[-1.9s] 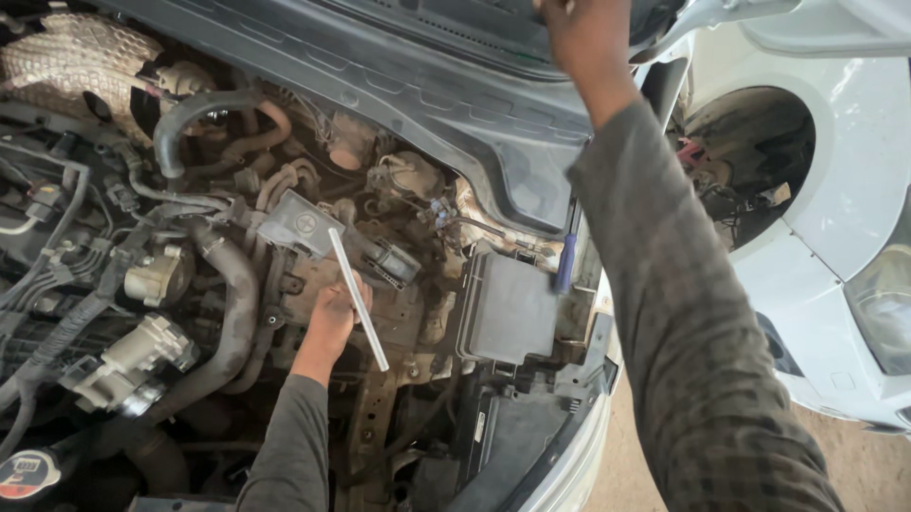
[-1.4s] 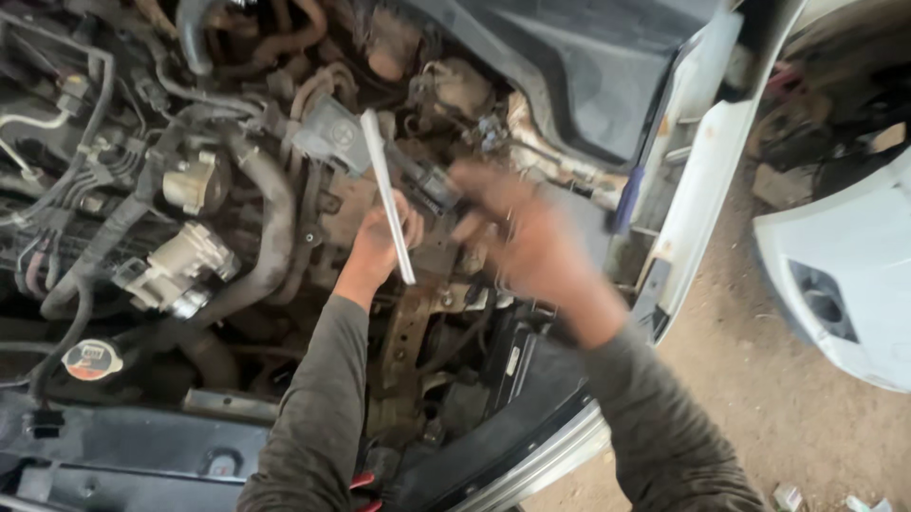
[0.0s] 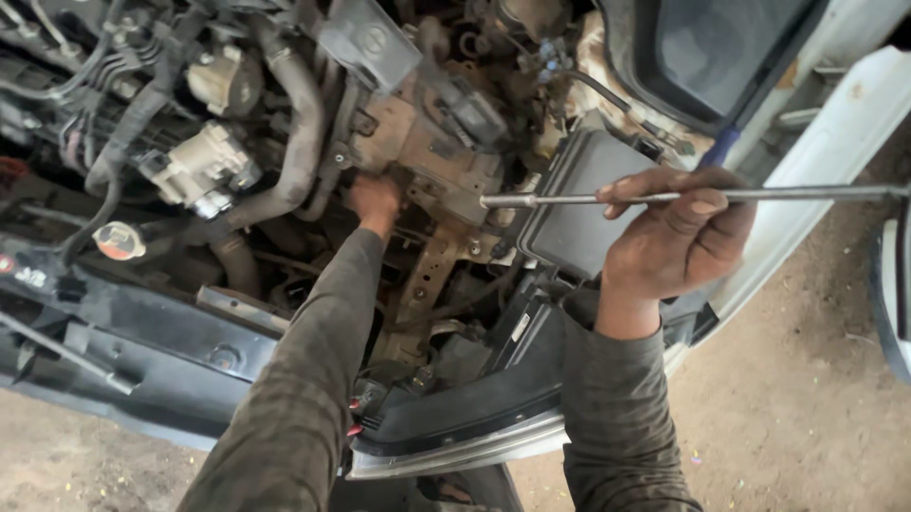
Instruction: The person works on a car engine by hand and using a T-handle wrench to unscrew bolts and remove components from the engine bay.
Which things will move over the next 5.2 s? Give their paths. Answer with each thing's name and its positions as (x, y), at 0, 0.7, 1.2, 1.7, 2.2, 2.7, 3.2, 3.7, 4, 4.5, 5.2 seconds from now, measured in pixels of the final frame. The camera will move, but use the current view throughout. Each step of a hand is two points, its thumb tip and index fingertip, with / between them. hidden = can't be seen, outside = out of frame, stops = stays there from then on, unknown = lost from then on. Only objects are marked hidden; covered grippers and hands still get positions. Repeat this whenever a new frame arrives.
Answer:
T-handle socket wrench: (705, 195) (677, 189) (673, 188) (689, 190) (723, 209) (727, 60) outside (538, 1) (537, 6) (531, 6) outside
black cable connector: (477, 117) (477, 117) (477, 117) (477, 117) (478, 124) (433, 200) (432, 196) (434, 198) (435, 199) (436, 196) (405, 181)
left hand: (401, 179)/(391, 185) (363, 155)/(367, 154) (367, 159)/(369, 158) (364, 160)/(375, 163) (449, 127)/(423, 87) (433, 154)/(422, 155) (428, 147)/(422, 133) (429, 148)/(423, 138) (431, 146)/(424, 141) (433, 140)/(428, 127) outside
right hand: (713, 204)/(683, 185) (685, 198)/(658, 180) (692, 189)/(666, 178) (701, 197)/(676, 181) (724, 220)/(690, 190) (784, 56)/(695, 66) outside/(566, 8) outside outside/(520, 0) outside/(503, 4) outside

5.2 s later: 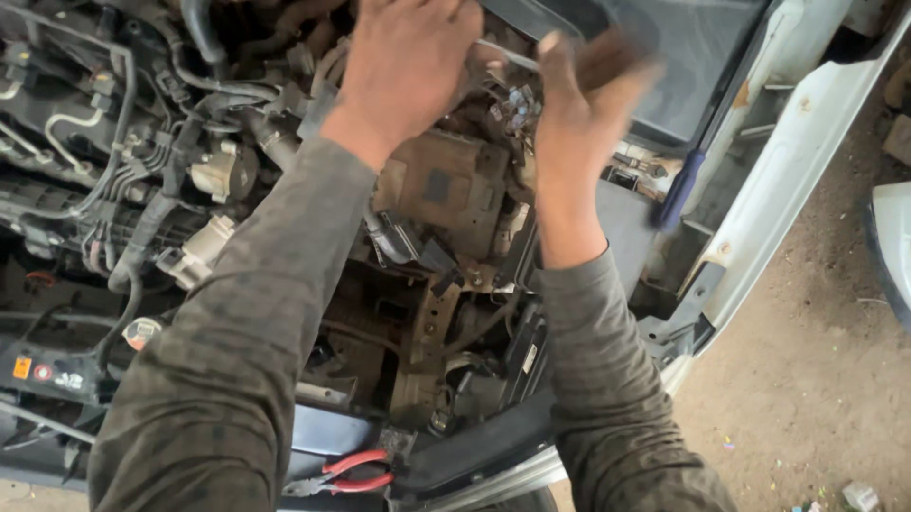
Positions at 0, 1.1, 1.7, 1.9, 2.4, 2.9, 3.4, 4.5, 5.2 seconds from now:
T-handle socket wrench: (501, 60) (487, 60) (467, 62) (470, 33) (470, 22) (433, 43) (445, 40) (501, 50) (468, 41)
left hand: (484, 57)/(461, 33) (475, 62)/(471, 67) (452, 99)/(437, 46) (427, 19)/outside (479, 17)/(495, 3) (432, 47)/(412, 53) (396, 26)/outside (496, 45)/(486, 23) (482, 20)/(439, 49)
right hand: (565, 36)/(590, 29) (471, 23)/(476, 10) (455, 39)/(458, 50) (436, 51)/outside (459, 56)/(452, 53) (436, 32)/(442, 19) (410, 32)/(433, 11) (524, 46)/(527, 31) (499, 44)/(498, 40)

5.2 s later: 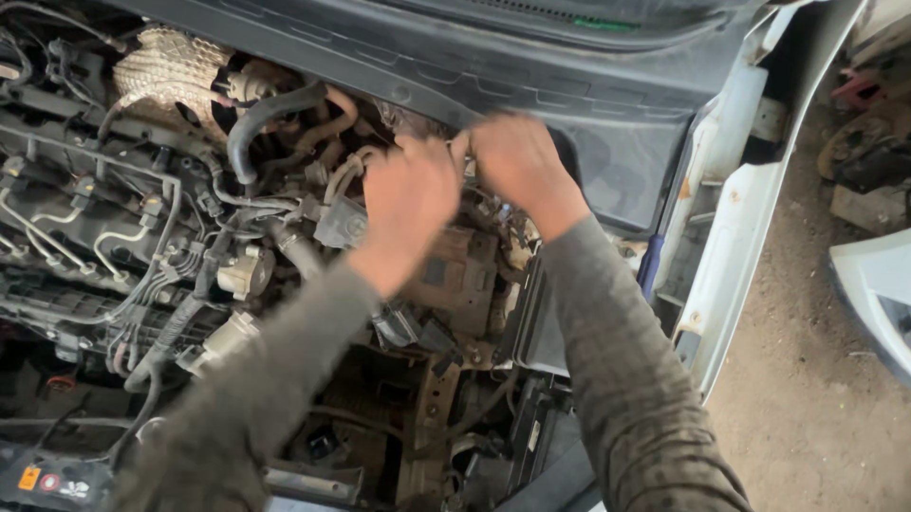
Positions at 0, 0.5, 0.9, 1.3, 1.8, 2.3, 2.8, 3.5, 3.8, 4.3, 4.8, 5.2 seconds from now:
T-handle socket wrench: (458, 159) (452, 173) (449, 177) (468, 179) (484, 171) (483, 158) (450, 162) (447, 163) (445, 166) (452, 167) (462, 155) (454, 172)
left hand: (470, 147)/(436, 168) (450, 190)/(437, 167) (457, 207)/(454, 185) (471, 209)/(468, 190) (474, 200)/(472, 186) (471, 197)/(471, 181) (441, 163)/(453, 165) (449, 199)/(449, 188) (455, 193)/(458, 185) (451, 195)/(451, 172) (452, 197)/(460, 184) (458, 199)/(451, 191)
right hand: (483, 159)/(483, 155) (444, 164)/(449, 176) (441, 194)/(431, 187) (462, 195)/(471, 171) (461, 157)/(476, 168) (501, 179)/(470, 171) (421, 152)/(451, 147) (432, 171)/(442, 160) (441, 180)/(445, 162) (432, 152)/(449, 157) (474, 172)/(461, 168) (407, 164)/(439, 160)

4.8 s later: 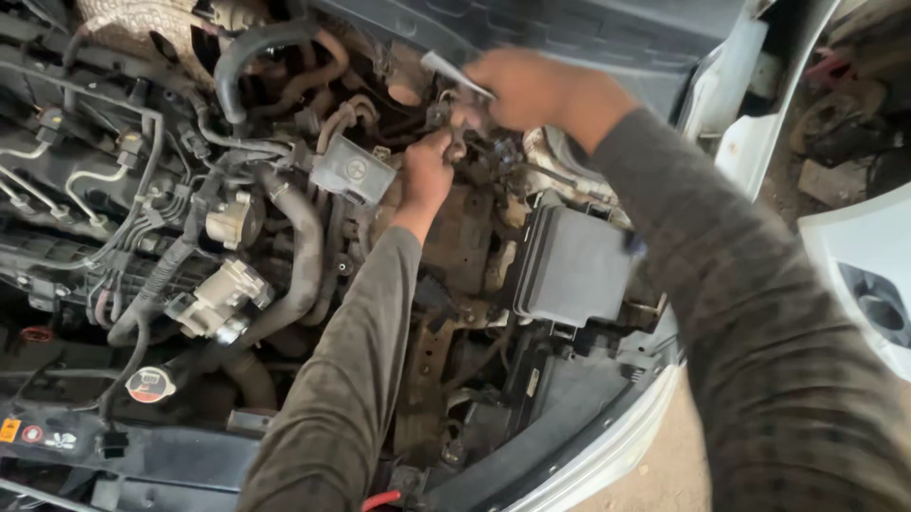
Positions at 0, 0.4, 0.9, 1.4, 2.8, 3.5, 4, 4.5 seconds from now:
T-handle socket wrench: (463, 102) (455, 118) (457, 125) (461, 128) (465, 150) (455, 132) (444, 128) (461, 157)
left hand: (450, 150)/(458, 136) (455, 152)/(447, 145) (455, 160)/(452, 145) (451, 151)/(452, 141) (443, 171)/(442, 148) (448, 165)/(445, 150) (443, 169)/(444, 161) (441, 186)/(436, 165)
right hand: (478, 118)/(464, 113) (413, 100)/(446, 97) (488, 121)/(445, 115) (479, 103)/(467, 126) (477, 94)/(457, 116) (470, 109)/(447, 78) (413, 97)/(418, 95) (452, 105)/(447, 126)

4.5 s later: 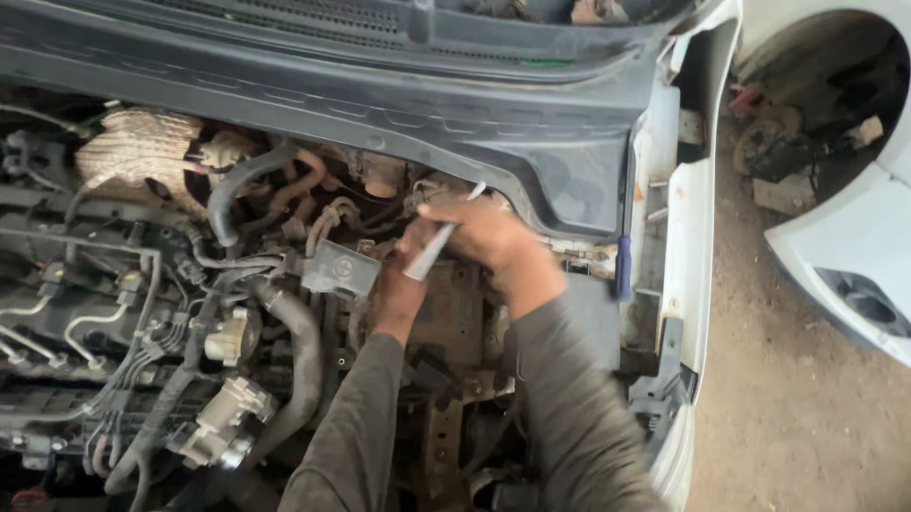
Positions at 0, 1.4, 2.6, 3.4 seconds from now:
T-handle socket wrench: (438, 239) (450, 207) (493, 197) (547, 207)
right hand: (423, 200)/(421, 219) (429, 166)/(444, 191) (533, 170)/(506, 157) (669, 163)/(653, 161)

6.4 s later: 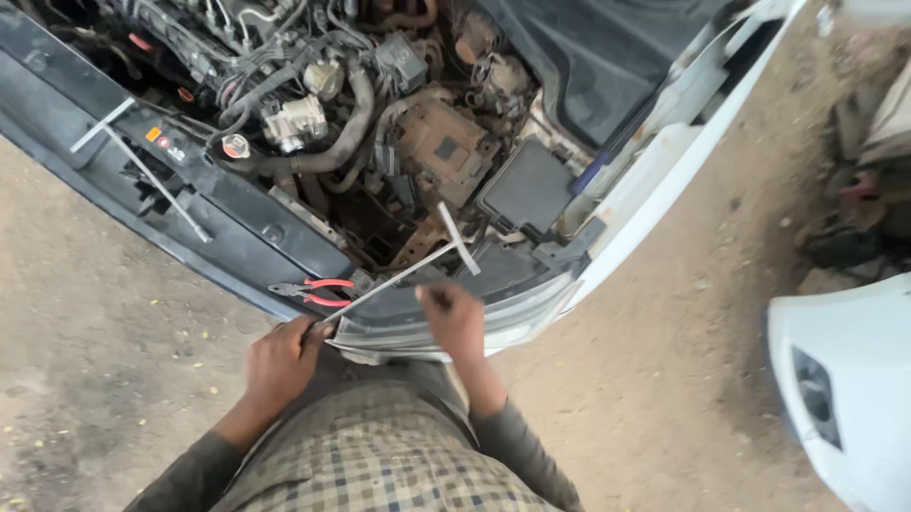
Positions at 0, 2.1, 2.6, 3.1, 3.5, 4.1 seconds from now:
T-handle socket wrench: (399, 277) outside outside outside stops
right hand: (422, 293)/(428, 293) outside outside outside (453, 147)/(472, 130) (461, 127)/(477, 132)

